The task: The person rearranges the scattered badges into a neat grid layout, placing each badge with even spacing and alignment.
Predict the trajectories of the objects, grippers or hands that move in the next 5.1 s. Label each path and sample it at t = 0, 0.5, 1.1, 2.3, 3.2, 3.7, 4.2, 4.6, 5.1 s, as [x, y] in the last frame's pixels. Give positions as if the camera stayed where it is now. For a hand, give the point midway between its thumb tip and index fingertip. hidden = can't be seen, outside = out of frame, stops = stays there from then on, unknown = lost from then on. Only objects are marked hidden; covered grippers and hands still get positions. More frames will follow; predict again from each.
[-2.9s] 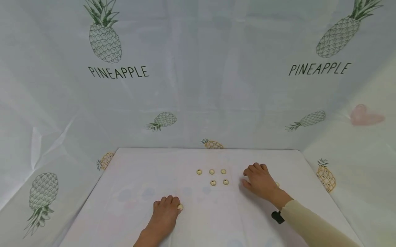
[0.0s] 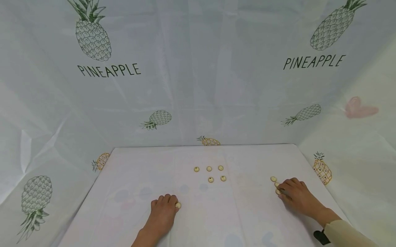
round cream badge: [278, 192] [279, 192] [278, 192] [251, 179] [219, 177] [203, 180] [197, 179] stops
right hand: [282, 195] [281, 192] [283, 195] [255, 182] [222, 179] [207, 181] [199, 181] stops

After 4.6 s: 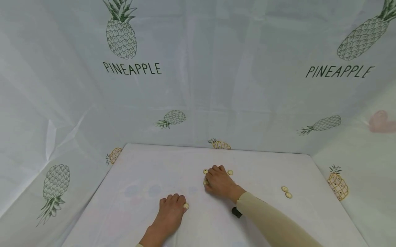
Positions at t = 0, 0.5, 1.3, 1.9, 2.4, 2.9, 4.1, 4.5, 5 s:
right hand: [209, 185] [207, 185] [218, 182] [265, 182] [299, 196] [296, 198] [295, 199] [293, 199] [289, 196]

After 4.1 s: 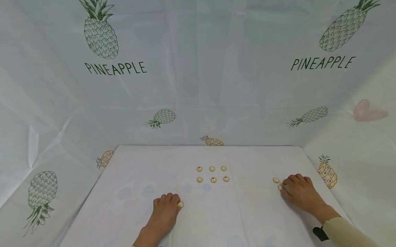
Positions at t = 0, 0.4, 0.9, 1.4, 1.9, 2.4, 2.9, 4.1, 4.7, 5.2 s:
round cream badge: [280, 187] [280, 188] [274, 186] [261, 183] [248, 184] [233, 189] [227, 192] stops
right hand: [286, 190] [284, 191] [279, 188] [267, 186] [253, 187] [237, 191] [231, 194] [240, 185] [275, 180] [283, 183]

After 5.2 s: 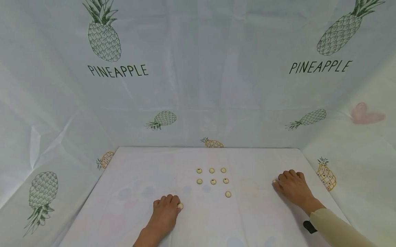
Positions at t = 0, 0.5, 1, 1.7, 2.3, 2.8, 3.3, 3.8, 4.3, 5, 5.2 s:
round cream badge: [275, 182] [275, 182] [274, 182] [271, 181] [254, 182] [234, 188] [222, 194] [215, 195] stops
right hand: [282, 185] [279, 184] [278, 185] [277, 184] [260, 184] [237, 189] [226, 195] [219, 196] stops

